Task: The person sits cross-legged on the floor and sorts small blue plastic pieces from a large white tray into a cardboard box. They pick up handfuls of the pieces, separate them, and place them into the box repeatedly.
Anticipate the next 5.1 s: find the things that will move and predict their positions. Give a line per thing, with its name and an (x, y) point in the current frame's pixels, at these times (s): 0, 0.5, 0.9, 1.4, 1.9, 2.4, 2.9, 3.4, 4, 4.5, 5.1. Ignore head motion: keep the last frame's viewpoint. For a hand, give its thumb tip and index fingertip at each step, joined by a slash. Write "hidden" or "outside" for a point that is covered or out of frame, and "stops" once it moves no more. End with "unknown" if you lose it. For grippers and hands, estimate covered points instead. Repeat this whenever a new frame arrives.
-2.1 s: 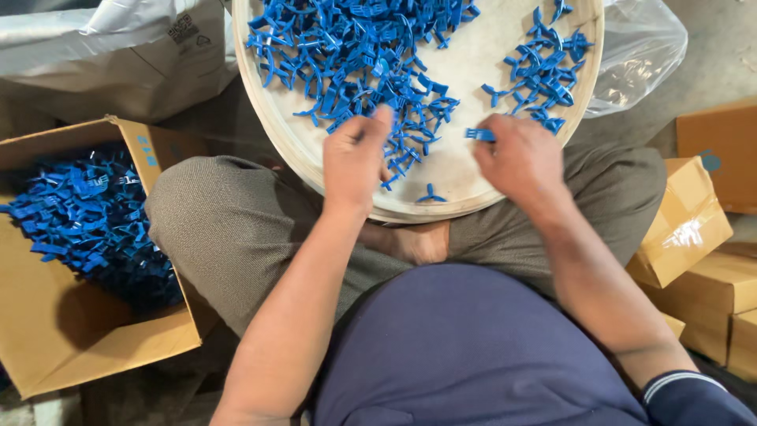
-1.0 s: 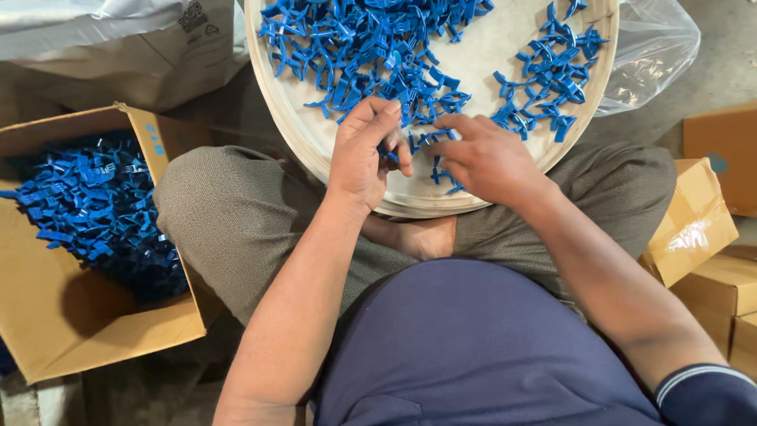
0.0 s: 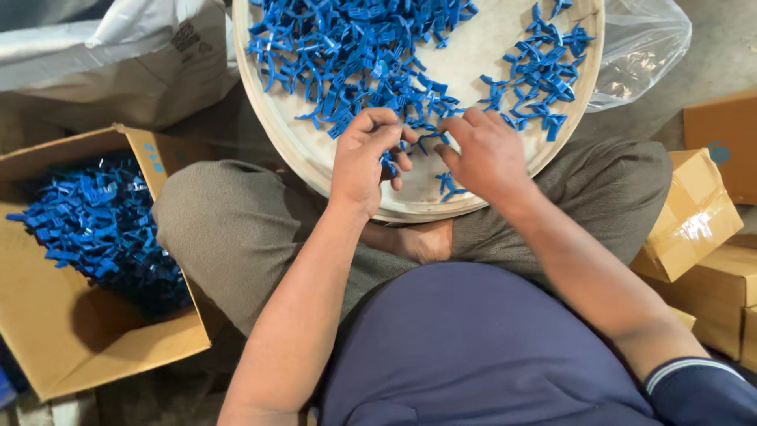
handful of blue plastic pieces: (390, 162) (396, 154) (396, 165) (396, 177) (399, 171) (408, 179) (380, 161) (391, 161) (399, 169) (374, 154) (376, 159)
left hand: (393, 130)/(393, 125) (429, 143)/(421, 146) (427, 145)/(421, 160) (409, 141)/(411, 137) (421, 137)/(425, 149) (416, 136)/(421, 152) (373, 121)/(381, 132) (404, 135)/(402, 130) (411, 135)/(416, 136) (383, 125)/(379, 130) (374, 127)/(376, 121)
right hand: (443, 152)/(446, 133) (440, 155)/(444, 144) (475, 153)/(488, 148) (466, 133)/(472, 117) (429, 172)/(435, 148) (458, 134)/(445, 139) (523, 108)/(530, 89) (466, 183)/(456, 167) (468, 165)/(468, 149) (434, 194)/(447, 176) (412, 171)/(417, 159)

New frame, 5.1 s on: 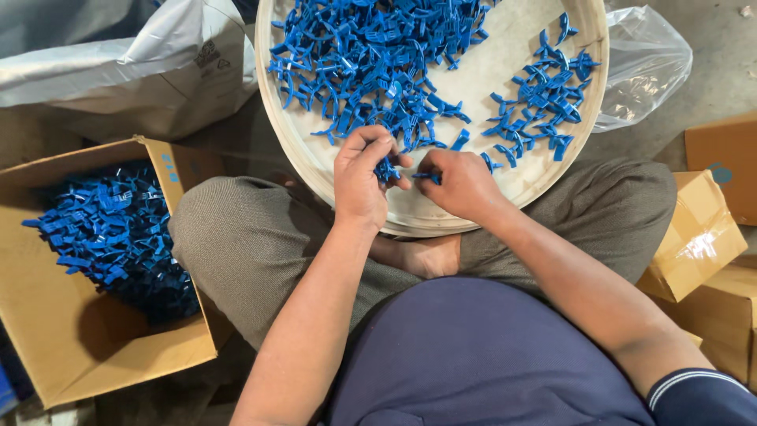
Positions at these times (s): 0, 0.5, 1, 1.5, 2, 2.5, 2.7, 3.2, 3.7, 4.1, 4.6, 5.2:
handful of blue plastic pieces: (386, 170) (381, 165) (378, 161) (386, 168) (408, 173) (397, 171) (399, 169) (380, 162) (398, 161) (392, 165) (413, 172) (389, 167)
left hand: (384, 140)/(387, 135) (366, 131)/(383, 139) (401, 153)/(383, 140) (398, 154)/(389, 142) (429, 156)/(423, 160) (408, 144)/(406, 142) (408, 144)/(407, 142) (383, 135)/(378, 134) (417, 142)/(413, 137) (413, 146)/(407, 145) (446, 169)/(436, 173) (409, 142)/(403, 140)
right hand: (420, 182)/(425, 171) (450, 90)/(455, 59) (488, 125)/(494, 107) (491, 116)/(497, 95) (440, 174)/(444, 168) (473, 163)/(479, 141) (466, 198)/(463, 178) (437, 130)/(432, 89) (466, 157)/(466, 136) (478, 191)/(479, 179) (449, 184)/(454, 175) (437, 177)/(436, 145)

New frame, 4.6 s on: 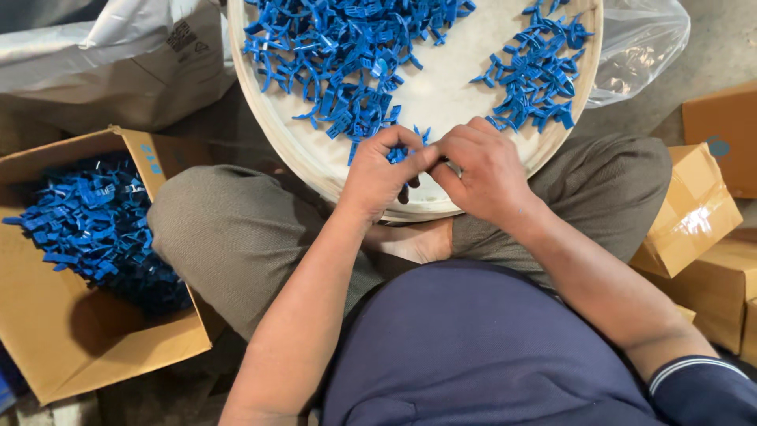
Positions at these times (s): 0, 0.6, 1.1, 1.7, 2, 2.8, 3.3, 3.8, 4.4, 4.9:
handful of blue plastic pieces: (399, 157) (372, 152) (367, 153) (398, 171) (365, 157) (307, 172) (346, 173) (343, 183) (379, 179) (360, 169)
left hand: (433, 153)/(423, 157) (392, 125)/(386, 124) (383, 125)/(379, 126) (416, 133)/(415, 151) (359, 124)/(360, 131) (297, 140)/(286, 138) (337, 134)/(335, 138) (346, 154)/(342, 156) (408, 166)/(398, 176) (389, 161)/(380, 161)
right hand: (437, 169)/(441, 159) (425, 162)/(423, 128) (411, 150)/(414, 142) (430, 119)/(439, 112) (475, 132)/(479, 114) (367, 176)/(365, 153) (443, 165)/(433, 154) (398, 161)/(400, 150) (410, 174)/(404, 165) (431, 162)/(440, 160)

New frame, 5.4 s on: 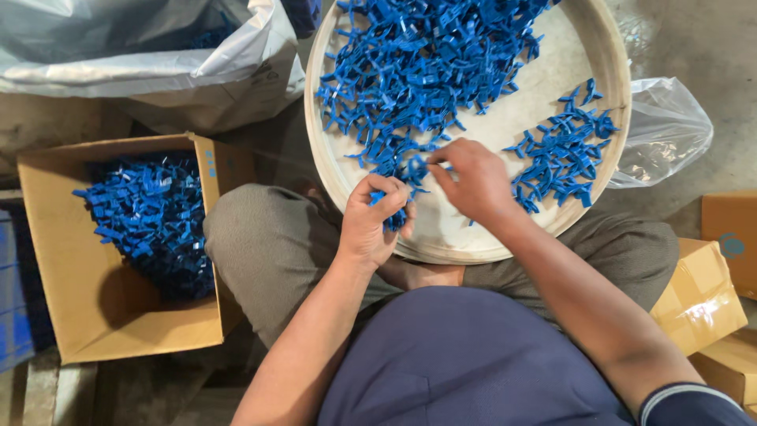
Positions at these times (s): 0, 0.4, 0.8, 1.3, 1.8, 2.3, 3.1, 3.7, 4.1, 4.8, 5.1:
handful of blue plastic pieces: (390, 209) (418, 220) (423, 209) (398, 199) (371, 202) (372, 190) (387, 198) (386, 201) (388, 197) (380, 189) (372, 189)
blue three-pronged plastic piece: hidden hidden hidden hidden hidden hidden (474, 200) (458, 219) (458, 219) hidden hidden
left hand: (400, 191)/(392, 193) (438, 206)/(432, 202) (449, 208)/(444, 209) (424, 197)/(419, 200) (375, 177)/(364, 175) (377, 174)/(367, 162) (404, 176)/(391, 180) (392, 174)/(388, 175) (376, 167)/(391, 167) (363, 158)/(381, 162) (352, 160)/(366, 160)
right hand: (430, 168)/(432, 161) (468, 208)/(480, 185) (455, 220)/(458, 185) (462, 212)/(472, 207) (417, 201)/(415, 177) (412, 195)/(400, 167) (480, 196)/(478, 184) (427, 180)/(437, 170) (441, 173)/(443, 162) (419, 205)/(415, 182) (410, 203)/(408, 186)

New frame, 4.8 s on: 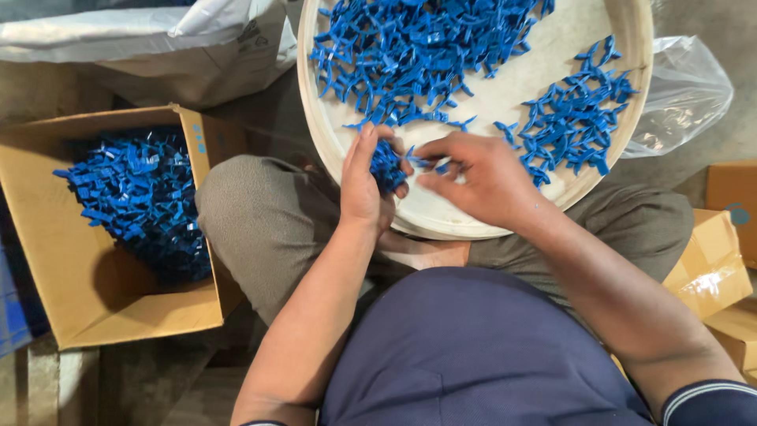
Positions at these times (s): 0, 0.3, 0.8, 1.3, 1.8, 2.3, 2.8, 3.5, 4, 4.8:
handful of blue plastic pieces: (386, 166) (377, 165) (379, 173) (380, 172) (380, 173) (384, 177) (387, 177) (388, 177) outside hidden
left hand: (368, 131)/(386, 136) (356, 134)/(371, 134) (369, 139)/(374, 139) (376, 143)/(381, 143) (378, 143)/(381, 144) (387, 150)/(385, 150) (387, 148)/(387, 148) (372, 139)/(372, 146) outside (416, 147)/(409, 126)
right hand: (427, 182)/(424, 158) (415, 181)/(414, 163) (438, 134)/(447, 106) (477, 160)/(484, 140) (452, 164)/(449, 150) (497, 136)/(498, 127) (443, 195)/(449, 179) (573, 146)/(585, 129) (566, 144)/(583, 133) (515, 64)/(536, 9)

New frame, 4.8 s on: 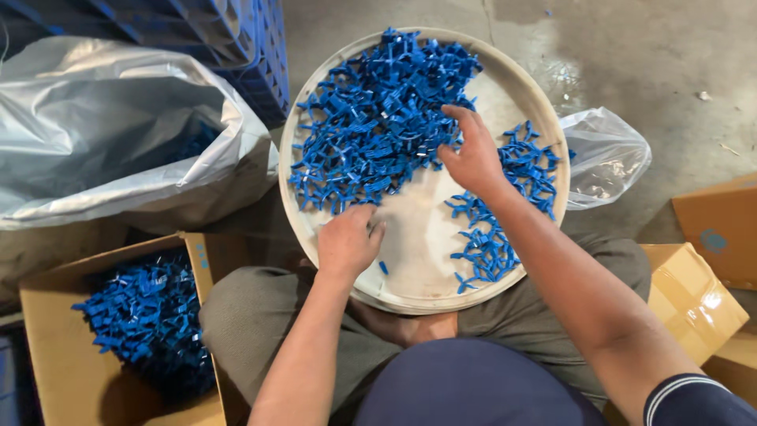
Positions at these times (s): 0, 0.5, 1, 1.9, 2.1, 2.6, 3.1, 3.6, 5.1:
left hand: (379, 228)/(371, 212) (371, 211)/(365, 199) (372, 202)/(365, 192) (364, 187)/(374, 190) (361, 185)/(374, 196) (405, 216)/(402, 214) (419, 230)/(421, 236) (397, 218)/(404, 215) (418, 220)/(413, 229)
right hand: (445, 151)/(449, 111) (413, 249)/(393, 222) (427, 207)/(423, 184) (414, 193)/(416, 181) (416, 205)/(419, 199) (428, 233)/(431, 227) (447, 212)/(445, 199) (422, 240)/(432, 226) (411, 243)/(398, 208)

